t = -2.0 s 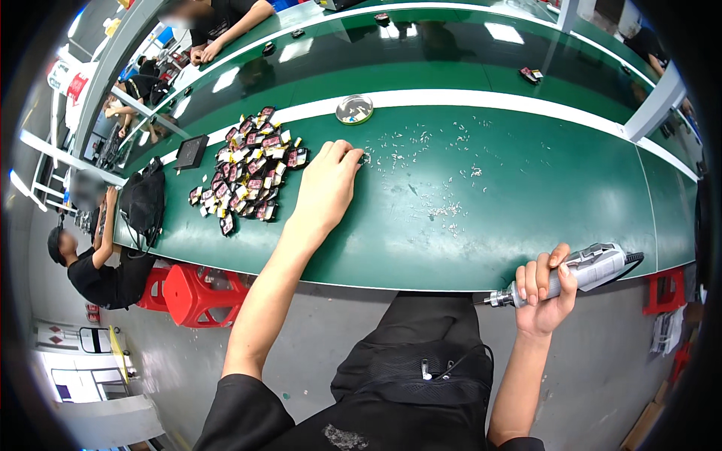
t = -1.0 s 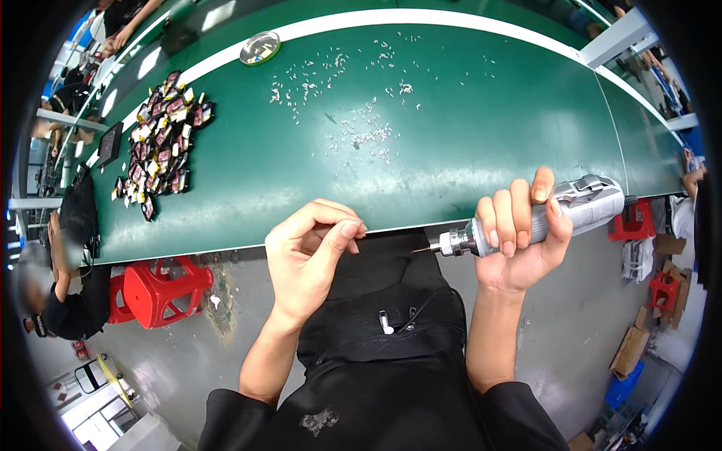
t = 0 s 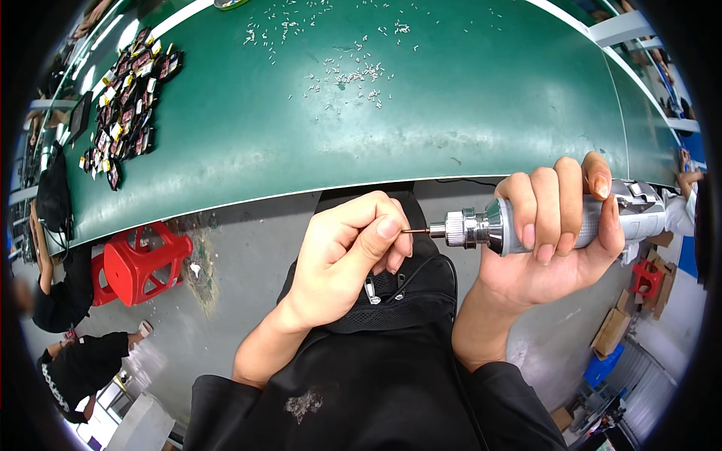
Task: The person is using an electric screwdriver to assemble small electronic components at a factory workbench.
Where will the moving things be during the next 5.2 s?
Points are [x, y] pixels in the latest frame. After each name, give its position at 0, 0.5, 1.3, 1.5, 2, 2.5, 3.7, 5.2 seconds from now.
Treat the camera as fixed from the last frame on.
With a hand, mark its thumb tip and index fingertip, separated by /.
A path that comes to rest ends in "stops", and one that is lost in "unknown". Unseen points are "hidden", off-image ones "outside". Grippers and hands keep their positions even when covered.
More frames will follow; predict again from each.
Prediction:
silver electric screwdriver: [558, 221] [550, 206] [559, 148] [555, 148] [560, 186] [523, 209] [601, 205] [603, 116]
small black electronic module with battery: hidden hidden outside outside [495, 125] [481, 155] [488, 156] [476, 165]
left hand: [396, 218]/[401, 248] [401, 204]/[412, 201] outside outside [449, 160]/[483, 117] [450, 155]/[465, 136] [444, 188]/[467, 150] [440, 182]/[458, 148]
right hand: [620, 207]/[603, 190] [601, 182]/[597, 171] [556, 137]/[548, 135] [553, 137]/[545, 136] [557, 179]/[546, 177] [503, 202]/[492, 201] [620, 213]/[598, 204] [587, 106]/[570, 110]

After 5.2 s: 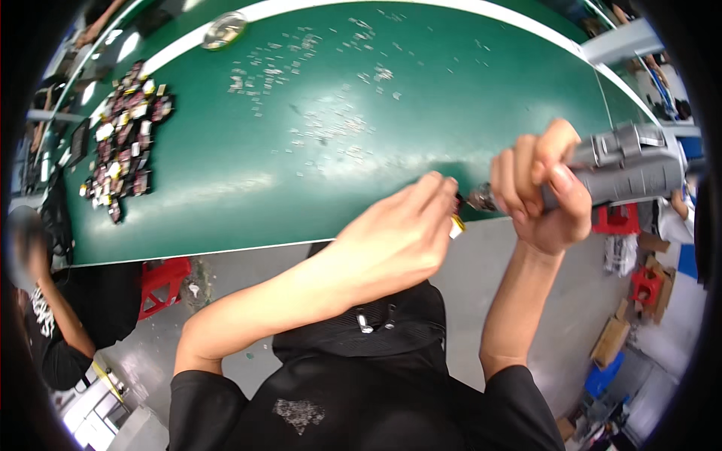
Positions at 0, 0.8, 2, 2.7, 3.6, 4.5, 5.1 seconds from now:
silver electric screwdriver: [581, 178] [522, 196] [531, 202] [528, 283] [524, 282] [524, 268] [537, 181]
small black electronic module with battery: [456, 216] [163, 108] stops
left hand: [422, 231]/[440, 199] [167, 125]/[158, 99] [276, 180]/[286, 182] [371, 279]/[390, 276] [376, 262]/[387, 282] [382, 271]/[402, 259] [342, 190]/[338, 185]
right hand: [564, 170]/[547, 171] [529, 178]/[517, 179] [532, 185]/[522, 185] [591, 272]/[580, 260] [581, 276]/[573, 262] [580, 250]/[572, 244] [552, 158]/[543, 155]

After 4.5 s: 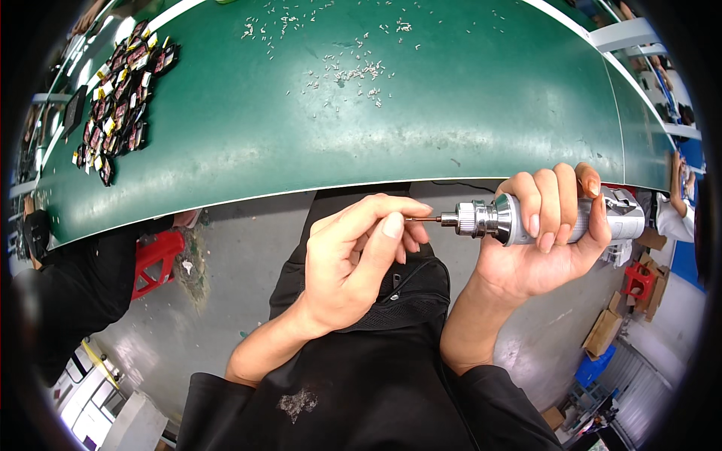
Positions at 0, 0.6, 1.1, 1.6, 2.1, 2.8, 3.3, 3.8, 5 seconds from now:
silver electric screwdriver: [553, 219] [555, 136] [549, 130] [551, 134] [560, 146] [600, 165] [600, 171] [584, 188] [543, 202]
small black electronic module with battery: hidden outside outside outside outside outside outside [456, 152] [457, 159]
left hand: [401, 218]/[421, 207] [380, 85]/[376, 79] unknown
right hand: [607, 201]/[601, 191] [569, 115]/[561, 112] [551, 113]/[542, 105] [563, 119]/[557, 111] [568, 124]/[559, 120] [599, 156]/[596, 152] [603, 161]/[597, 155] [608, 178]/[603, 174] [539, 195]/[526, 186]

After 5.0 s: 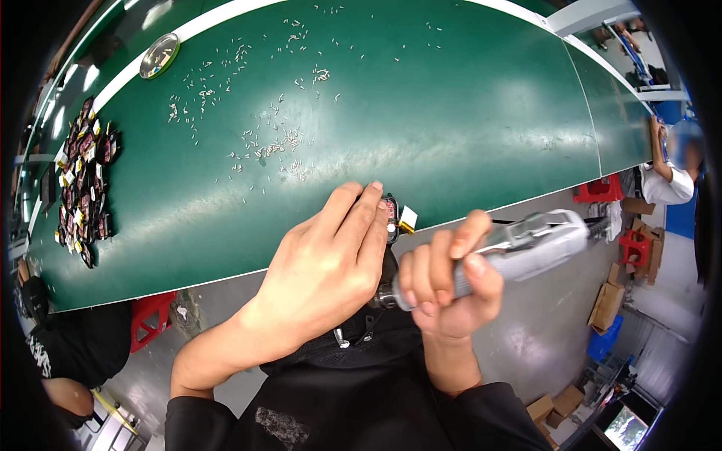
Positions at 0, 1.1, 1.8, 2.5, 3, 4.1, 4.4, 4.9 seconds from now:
silver electric screwdriver: [485, 262] [508, 184] [560, 224] [492, 198] [496, 199] [514, 291] [510, 302] [498, 314]
small black electronic module with battery: [394, 218] [402, 225] [360, 239] [111, 145] stops
left hand: [360, 242]/[378, 206] [363, 247]/[378, 214] [319, 258]/[336, 223] [156, 130]/[152, 111] [169, 105]/[172, 96] [314, 294]/[330, 301] [328, 304]/[348, 309] [348, 297]/[350, 302]
right hand: [480, 255]/[464, 247] [551, 155]/[514, 165] [596, 235]/[574, 217] [504, 178]/[489, 181] [506, 183]/[491, 186] [581, 262]/[570, 265] [581, 280]/[570, 282] [567, 306]/[550, 299]

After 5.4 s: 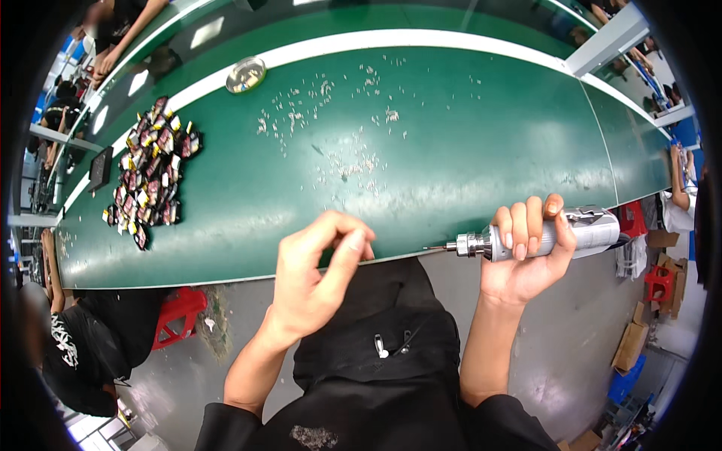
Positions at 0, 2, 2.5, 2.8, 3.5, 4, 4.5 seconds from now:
silver electric screwdriver: [538, 236] [528, 196] stops
left hand: [365, 242]/[369, 242] [407, 286]/[407, 283] [404, 287]/[404, 283] [405, 289]/[405, 286] [415, 183]/[444, 187] [420, 203]/[444, 204] [418, 206]/[443, 205]
right hand: [568, 217]/[559, 215] [559, 173]/[548, 172] [558, 174]/[547, 177] stops

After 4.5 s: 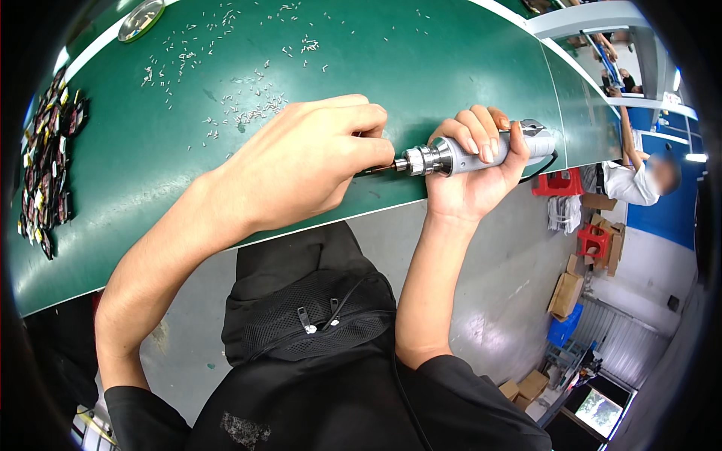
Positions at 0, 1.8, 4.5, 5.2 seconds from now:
left hand: [344, 157]/[377, 157] [336, 143]/[370, 147] [329, 151]/[407, 139] [329, 151]/[407, 139]

